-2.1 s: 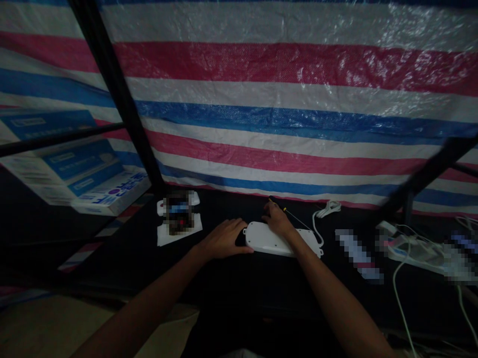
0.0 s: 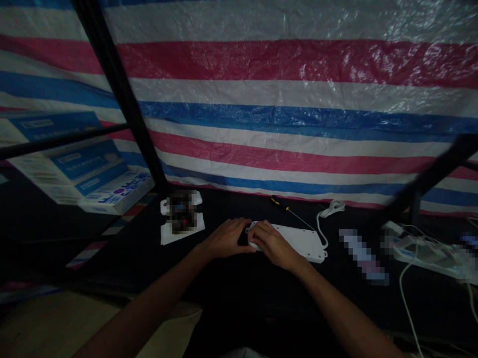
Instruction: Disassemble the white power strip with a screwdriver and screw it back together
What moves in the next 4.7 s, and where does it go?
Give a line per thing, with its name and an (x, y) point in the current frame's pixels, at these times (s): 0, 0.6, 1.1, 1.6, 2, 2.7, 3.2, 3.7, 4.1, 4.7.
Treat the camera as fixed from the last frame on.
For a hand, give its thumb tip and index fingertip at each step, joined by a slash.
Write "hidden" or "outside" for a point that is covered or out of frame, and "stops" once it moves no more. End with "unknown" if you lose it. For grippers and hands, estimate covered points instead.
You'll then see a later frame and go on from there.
black and yellow screwdriver: (289, 210) (289, 210) (289, 210) (288, 209) (287, 213) (308, 260) (290, 255) (324, 194) (349, 196) (332, 203)
left hand: (256, 252)/(253, 227) (256, 251)/(254, 228) (255, 252)/(254, 226) (258, 258)/(264, 230) stops
right hand: (252, 238)/(250, 243) (252, 238)/(252, 241) (255, 242)/(256, 248) (290, 211)/(290, 209) (298, 218)/(295, 217) (292, 224)/(284, 225) (293, 223)/(286, 216) (305, 210)/(300, 219) (323, 215)/(320, 220) (316, 222)/(312, 224)

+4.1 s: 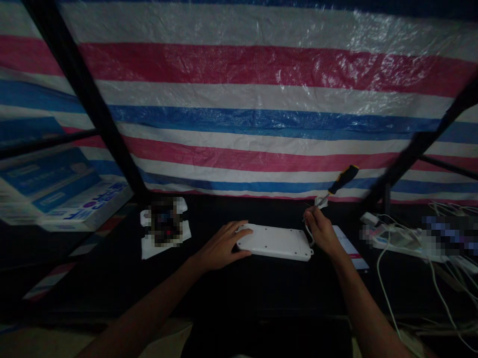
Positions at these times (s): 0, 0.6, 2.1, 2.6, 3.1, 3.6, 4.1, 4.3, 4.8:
black and yellow screwdriver: (329, 193) (315, 200) (315, 202) (313, 202) (323, 202) (323, 218) (327, 221) stops
right hand: (307, 213)/(305, 218) (302, 220)/(299, 222) (310, 211)/(307, 210) (309, 211)/(304, 210) (317, 209)/(313, 213) (318, 230)/(312, 234) (311, 232)/(320, 231) (317, 231)/(313, 231) (315, 235)/(317, 238)

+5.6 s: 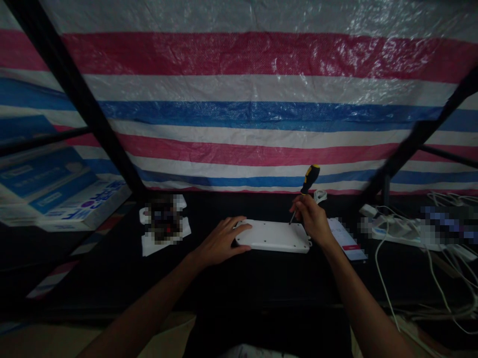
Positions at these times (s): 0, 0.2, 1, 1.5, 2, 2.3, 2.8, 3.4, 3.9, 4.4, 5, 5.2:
black and yellow screwdriver: (302, 194) (299, 194) (300, 196) (318, 202) (313, 210) (308, 212) (309, 214) (312, 210) (270, 195) stops
right hand: (298, 202)/(294, 204) (296, 202)/(291, 202) (295, 201)/(301, 205) (314, 207)/(308, 211) (310, 218)/(305, 222) (306, 222)/(297, 223) (303, 222)/(301, 222) (305, 216)/(303, 220) (267, 202)/(266, 208) (264, 203)/(270, 206) (266, 203)/(270, 206) (265, 204)/(266, 203)

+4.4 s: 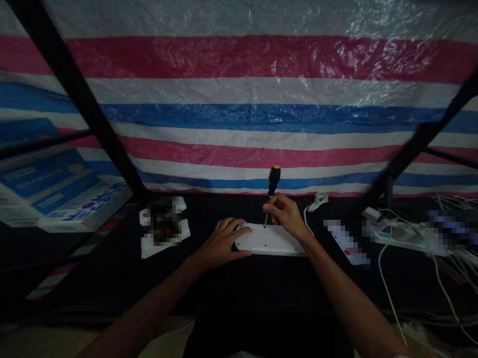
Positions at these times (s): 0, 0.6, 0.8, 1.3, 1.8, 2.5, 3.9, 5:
black and yellow screwdriver: (270, 197) (272, 198) (272, 198) (272, 199) (275, 213) (283, 216) (276, 217) (247, 197)
left hand: (250, 255)/(252, 232) (250, 255)/(252, 232) (250, 255)/(252, 233) (250, 255)/(252, 232) (250, 256)/(254, 233) (250, 256)/(253, 233) (248, 255)/(239, 232) (254, 255)/(241, 237)
right hand: (264, 205)/(270, 208) (265, 205)/(270, 208) (265, 206)/(266, 205) (267, 206)/(269, 209) (272, 219)/(270, 224) (264, 228)/(272, 223) (267, 231)/(268, 231) (246, 206)/(244, 212)

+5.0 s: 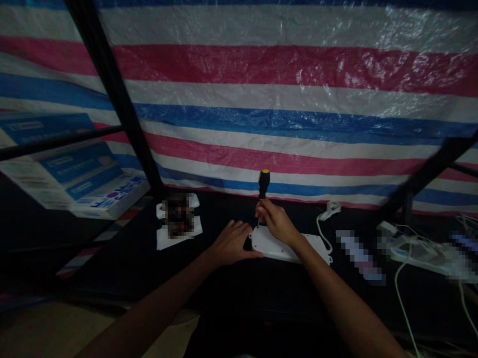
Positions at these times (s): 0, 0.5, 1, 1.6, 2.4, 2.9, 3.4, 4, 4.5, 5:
black and yellow screwdriver: (261, 199) (263, 198) (265, 199) (276, 199) (264, 216) (267, 218) (264, 217) (269, 212) (277, 214) (277, 220)
right hand: (259, 207)/(257, 214) (259, 208)/(260, 212) (261, 206)/(257, 208) (268, 209)/(264, 214) (262, 224)/(253, 232) (255, 229)/(255, 227) (252, 229)/(260, 228) (263, 220)/(264, 227) (284, 218)/(284, 219) (288, 222)/(289, 220)

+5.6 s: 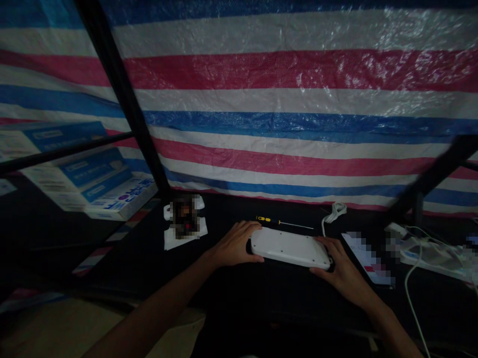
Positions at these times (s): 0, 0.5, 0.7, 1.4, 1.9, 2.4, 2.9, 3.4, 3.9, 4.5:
white power strip: (290, 248) (287, 238) stops
left hand: (262, 264)/(264, 229) (260, 235)/(256, 223) (259, 233)/(256, 221) (259, 235)/(258, 221) (262, 242)/(260, 219) (264, 259)/(264, 221) stops
right hand: (313, 265)/(314, 239) (315, 241)/(317, 231) (311, 239)/(314, 226) (304, 243)/(306, 230) (305, 242)/(307, 229) (307, 241)/(307, 230) stops

